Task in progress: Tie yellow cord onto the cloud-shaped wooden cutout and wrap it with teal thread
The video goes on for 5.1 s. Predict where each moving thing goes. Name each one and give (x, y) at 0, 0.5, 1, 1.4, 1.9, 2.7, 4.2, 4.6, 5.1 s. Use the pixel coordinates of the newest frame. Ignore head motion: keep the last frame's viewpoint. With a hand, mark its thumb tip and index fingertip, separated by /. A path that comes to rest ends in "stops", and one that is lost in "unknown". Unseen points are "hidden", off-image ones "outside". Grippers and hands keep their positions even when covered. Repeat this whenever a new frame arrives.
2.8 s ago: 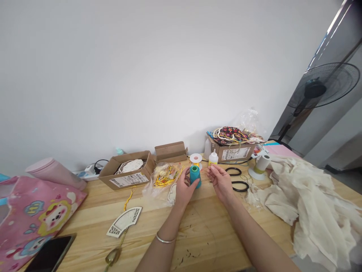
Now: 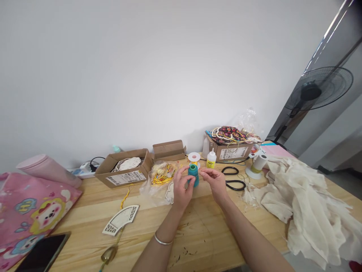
left hand: (193, 179)/(195, 178) (194, 179)/(195, 174) (194, 179)/(196, 180) (197, 179)/(188, 166) (194, 180)/(188, 166) (198, 181)/(194, 168) stops
right hand: (201, 173)/(201, 171) (201, 173)/(200, 170) (200, 174)/(200, 172) (207, 168)/(207, 165) (206, 169)/(205, 167) (203, 172)/(200, 170) stops

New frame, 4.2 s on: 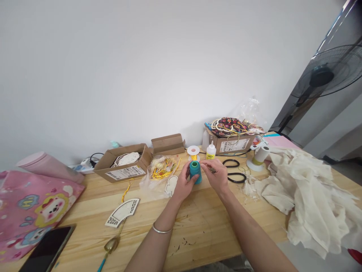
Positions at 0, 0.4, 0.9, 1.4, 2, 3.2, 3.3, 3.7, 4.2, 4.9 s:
left hand: (198, 175)/(193, 161) (198, 175)/(193, 161) (197, 175)/(192, 161) (197, 175)/(192, 161) (196, 174)/(188, 161) (187, 171)/(188, 170) (192, 177)/(190, 173) (181, 174)/(180, 176) (187, 140)/(186, 139) (119, 143)/(120, 136)
right hand: (202, 165)/(200, 164) (202, 166)/(199, 167) (202, 166)/(199, 166) (202, 166)/(199, 167) (207, 161)/(201, 162) (195, 176)/(194, 161) (194, 176)/(194, 162) (197, 176)/(197, 162) stops

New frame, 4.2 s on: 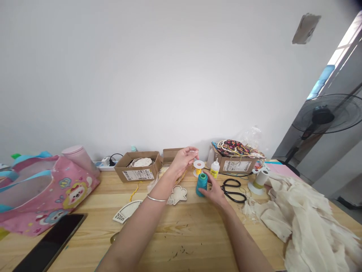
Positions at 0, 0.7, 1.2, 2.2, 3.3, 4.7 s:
left hand: (199, 152)/(198, 152) (167, 145)/(167, 141) (145, 153)/(146, 150) (156, 204)/(157, 204) (113, 203)/(115, 201) (185, 205)/(184, 212)
right hand: (201, 189)/(203, 171) (201, 189)/(203, 172) (199, 182)/(201, 167) (212, 146)/(203, 150) (240, 244)/(231, 234) (188, 199)/(181, 192)

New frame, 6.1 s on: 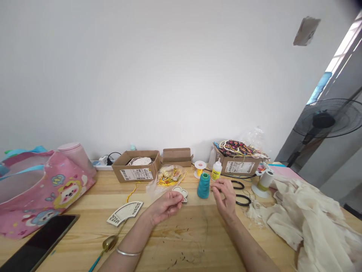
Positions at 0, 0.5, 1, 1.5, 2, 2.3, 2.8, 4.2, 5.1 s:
left hand: (182, 196)/(181, 201) (196, 185)/(196, 180) (209, 185)/(204, 183) (204, 189)/(201, 186) (205, 191)/(201, 189) (205, 191)/(202, 188) stops
right hand: (214, 188)/(210, 188) (212, 177)/(210, 177) (214, 178)/(212, 180) (208, 180)/(206, 181) (213, 176)/(212, 178) (211, 177)/(209, 179) (208, 180)/(206, 182) stops

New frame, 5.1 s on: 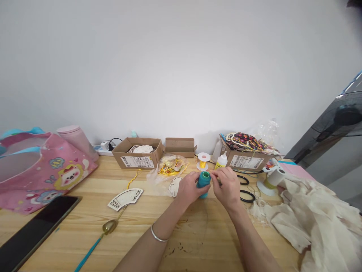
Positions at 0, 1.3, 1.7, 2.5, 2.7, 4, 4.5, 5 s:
teal thread spool: (204, 184) (204, 183) (204, 184) (208, 180) (211, 179) (199, 189) (222, 194) (232, 175)
left hand: (208, 185)/(205, 179) (208, 184)/(206, 178) (210, 184)/(205, 178) (145, 170)/(144, 170) (118, 165)/(116, 160) (170, 152)/(176, 155) (102, 148)/(107, 149) (131, 158)/(136, 158)
right hand: (212, 174)/(210, 176) (212, 172)/(211, 176) (213, 174)/(211, 173) (208, 179)/(210, 169) (213, 175)/(214, 165) (201, 200)/(197, 178) (227, 200)/(217, 176) (237, 172)/(228, 163)

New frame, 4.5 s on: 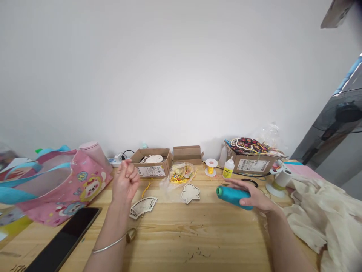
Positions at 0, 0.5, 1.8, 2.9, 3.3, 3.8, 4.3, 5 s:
teal thread spool: (234, 196) (241, 178) (248, 178) (227, 201) (218, 188) (260, 178) (223, 185) (223, 183)
left hand: (126, 160)/(130, 161) (148, 167)/(152, 167) (159, 169)/(158, 172) unknown
right hand: (240, 202)/(227, 180) (246, 175)/(236, 167) (254, 177)/(246, 168) (237, 204)/(220, 189) (221, 196)/(216, 179) (249, 175)/(264, 166) (220, 188)/(219, 174) (223, 185)/(217, 174)

